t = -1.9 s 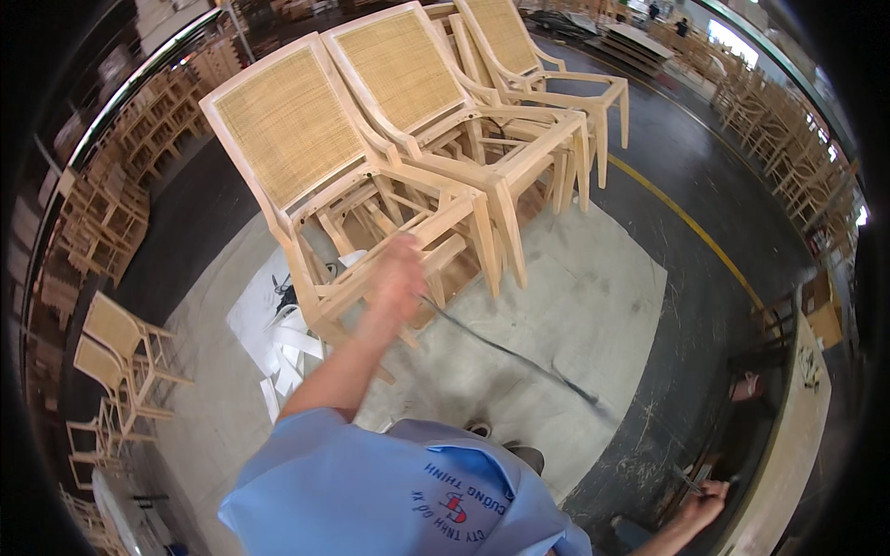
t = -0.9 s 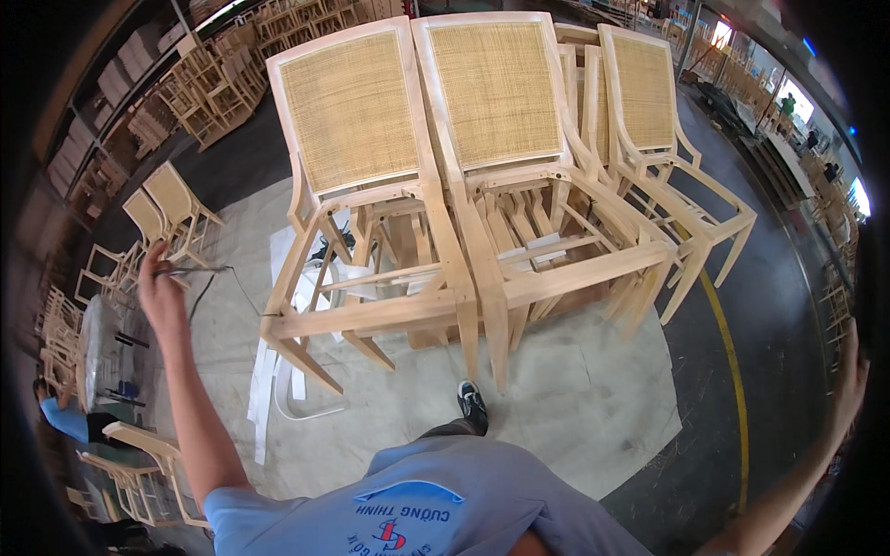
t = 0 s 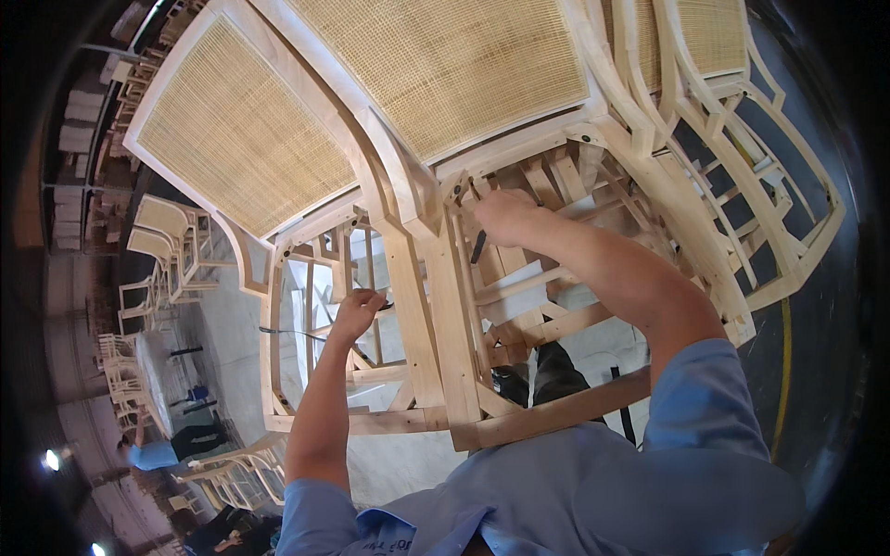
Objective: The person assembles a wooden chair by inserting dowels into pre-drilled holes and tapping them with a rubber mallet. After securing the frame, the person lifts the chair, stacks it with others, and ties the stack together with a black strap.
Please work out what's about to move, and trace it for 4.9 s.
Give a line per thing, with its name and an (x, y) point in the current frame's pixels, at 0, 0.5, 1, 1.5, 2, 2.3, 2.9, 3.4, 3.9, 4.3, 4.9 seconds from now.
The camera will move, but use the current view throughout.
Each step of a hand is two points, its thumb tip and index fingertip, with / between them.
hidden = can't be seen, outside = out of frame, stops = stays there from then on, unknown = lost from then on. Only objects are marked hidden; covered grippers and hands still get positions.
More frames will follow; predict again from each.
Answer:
black rubber strap: (478, 246) (479, 257) (525, 273) (568, 288) (465, 272) (460, 265) (438, 253) (469, 249) (461, 241) (474, 222) (460, 245)
black rubber strap: (309, 334) (326, 277) (365, 279) (381, 260) (380, 278) (380, 290) (387, 290) (397, 289) (399, 282) (405, 273) hidden
left hand: (380, 297)/(383, 292) (430, 278)/(430, 265) (446, 274)/(452, 270) (450, 275)/(453, 272) (459, 266)/(463, 265) (386, 282)/(388, 280) (411, 230)/(423, 242) (453, 223)/(465, 231) (474, 241)/(474, 221) (477, 243)/(480, 232) (457, 236)/(461, 230)
right hand: (500, 227)/(496, 224) (494, 249)/(490, 247) (488, 262)/(491, 260) (482, 259)/(486, 264) (489, 260)/(493, 258) (493, 259)/(494, 257) (471, 228)/(467, 228) (477, 227)/(473, 226) (469, 229)/(467, 212) (475, 214)/(470, 209) (477, 242)/(477, 252)

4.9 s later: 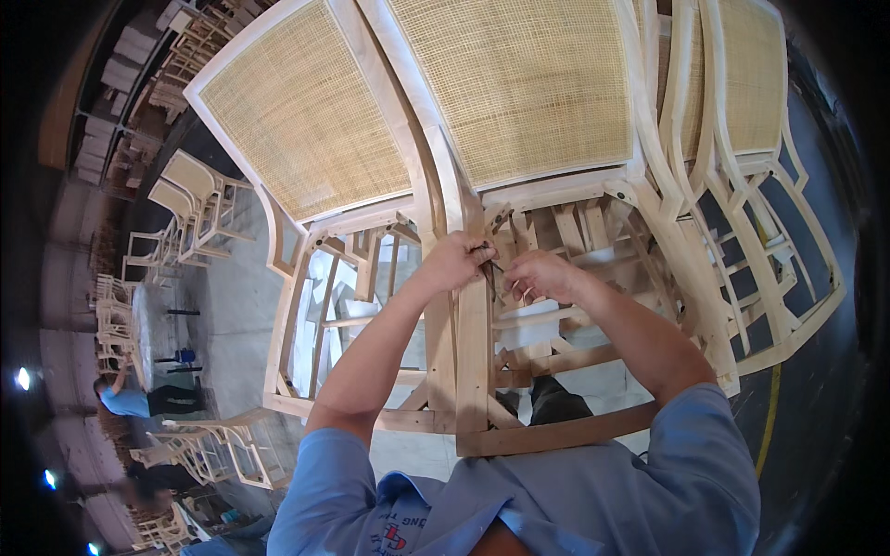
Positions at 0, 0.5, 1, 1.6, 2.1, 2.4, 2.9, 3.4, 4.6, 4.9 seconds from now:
black rubber strap: (489, 271) (486, 263) (488, 259) (481, 255) (454, 273) (463, 277) (488, 265) (500, 278) (483, 262) (479, 254)
left hand: (489, 262)/(493, 257) (480, 269)/(490, 261) (476, 259)/(482, 251) (487, 250)/(485, 253) (502, 257)/(499, 260) (503, 271)/(500, 267) (490, 242)/(484, 251) (515, 235)/(510, 233) (495, 257)/(491, 255) (496, 254)/(490, 257)
right hand: (506, 272)/(503, 280) (494, 257)/(492, 264) (485, 238)/(488, 247) (498, 250)/(497, 251) (507, 244)/(503, 245) (508, 249)/(503, 256) (502, 249)/(501, 253) (494, 256)/(494, 261) (501, 253)/(511, 252) (497, 246)/(498, 244)

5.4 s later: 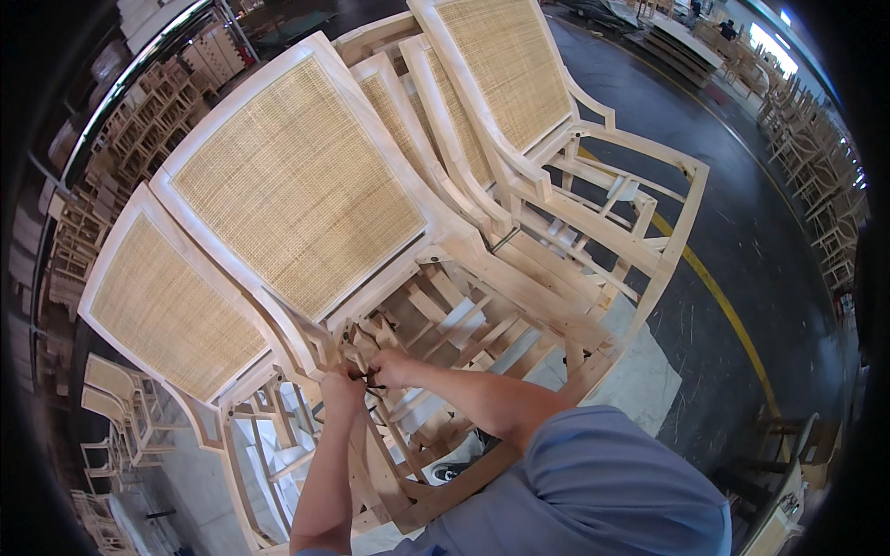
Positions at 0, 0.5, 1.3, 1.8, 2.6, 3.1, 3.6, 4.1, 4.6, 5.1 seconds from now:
black rubber strap: (367, 378) (366, 371) (362, 383) (329, 397) (353, 378) stops
black rubber strap: hidden hidden hidden (263, 479) (658, 500) (743, 340) (763, 204) (754, 122) (581, 189) (572, 225)
left hand: (359, 376)/(358, 372) (354, 367)/(355, 359) (347, 397)/(347, 394) (260, 489)/(231, 461) (612, 534)/(616, 518) (697, 400)/(691, 385) (647, 254)/(612, 249) (593, 230)/(550, 218) (559, 241)/(529, 250) (493, 285)/(502, 288)
right hand: (370, 379)/(370, 376) (354, 368)/(349, 365) (368, 373)/(351, 368) (369, 421)/(369, 410) (743, 402)/(739, 402) unknown

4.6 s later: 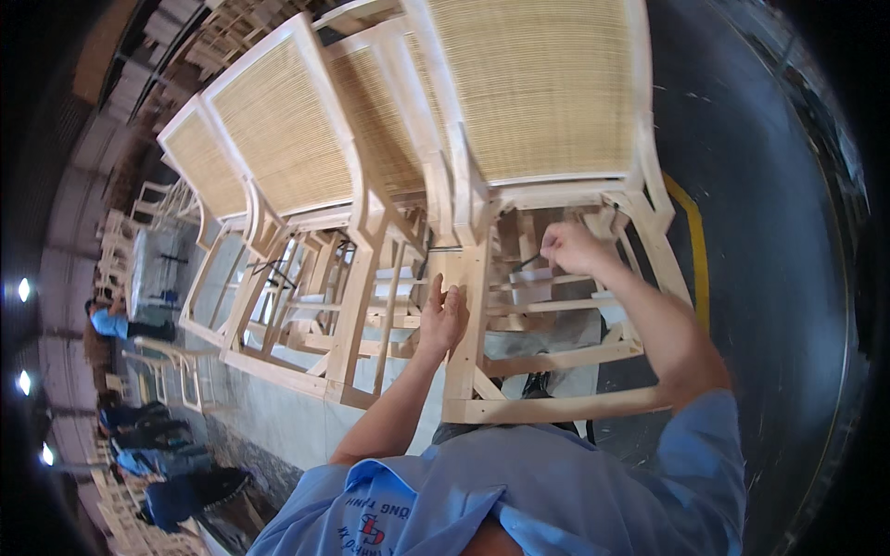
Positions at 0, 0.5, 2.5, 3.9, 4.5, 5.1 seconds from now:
black rubber strap: (530, 260) (542, 285) (468, 260) (431, 261) (463, 257) (470, 257)
left hand: (460, 288)/(441, 274) (429, 275)/(440, 283) (414, 259)/(412, 256) (435, 268)/(438, 266) (449, 259)/(455, 256) (446, 255)/(454, 251)
right hand: (544, 251)/(548, 249) (485, 283)/(488, 284) (468, 248)/(468, 251) (426, 253)/(434, 254) (432, 261)/(425, 254) (462, 256)/(469, 256)

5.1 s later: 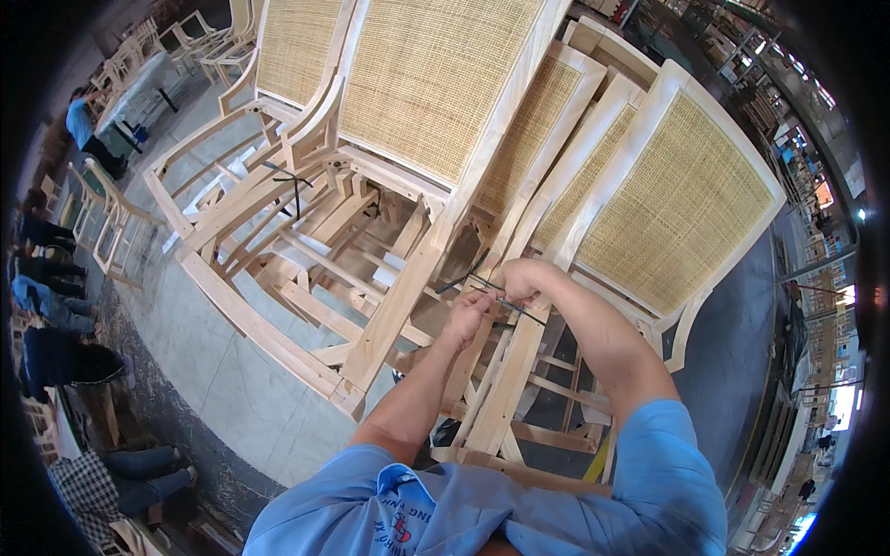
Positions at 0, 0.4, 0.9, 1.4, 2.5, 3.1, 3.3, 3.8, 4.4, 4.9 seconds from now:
black rubber strap: (515, 307) (519, 308) (487, 299) (520, 303) (494, 311) (486, 307) (489, 307) (524, 315) stops
left hand: (496, 292)/(504, 292) (499, 290)/(506, 293) (495, 299)/(499, 296) (502, 310)/(503, 297) (484, 307)/(477, 307) (508, 322)/(503, 323) (495, 319)/(490, 320) (511, 323)/(516, 314) (505, 303)/(507, 311) (503, 283)/(504, 292)
right hand: (507, 301)/(512, 304) (508, 304)/(523, 300) (498, 308)/(495, 301) (519, 285)/(513, 282) (514, 302)/(514, 303) (516, 312)/(518, 308) (520, 308)/(521, 305) (556, 317)/(554, 315) (543, 309)/(538, 316) (552, 308)/(550, 312)

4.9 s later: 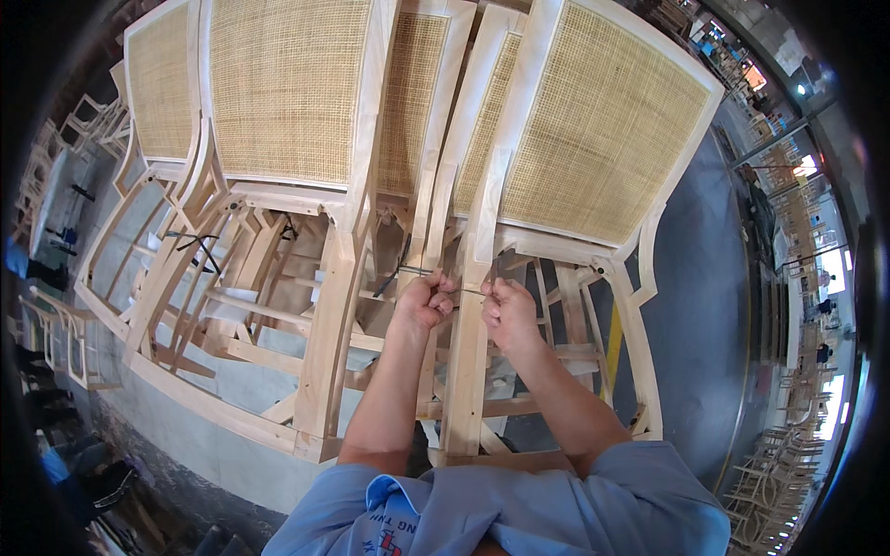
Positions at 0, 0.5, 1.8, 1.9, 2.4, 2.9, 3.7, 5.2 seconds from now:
black rubber strap: (469, 292) (470, 292) (447, 292) (444, 286) (459, 279) (457, 278) (446, 291) hidden
left hand: (439, 264)/(442, 274) (435, 269)/(441, 279) (452, 280)/(455, 274) (451, 280)/(452, 273) (463, 272)/(463, 266) (457, 280)/(452, 279) (461, 307)/(457, 301) (548, 527)/(557, 514)
right hand: (496, 277)/(495, 282) (498, 280)/(500, 282) (466, 288)/(469, 280) (469, 296)/(470, 290) (477, 266)/(468, 255) (465, 274)/(458, 269) (466, 271)/(465, 261) (540, 537)/(529, 536)

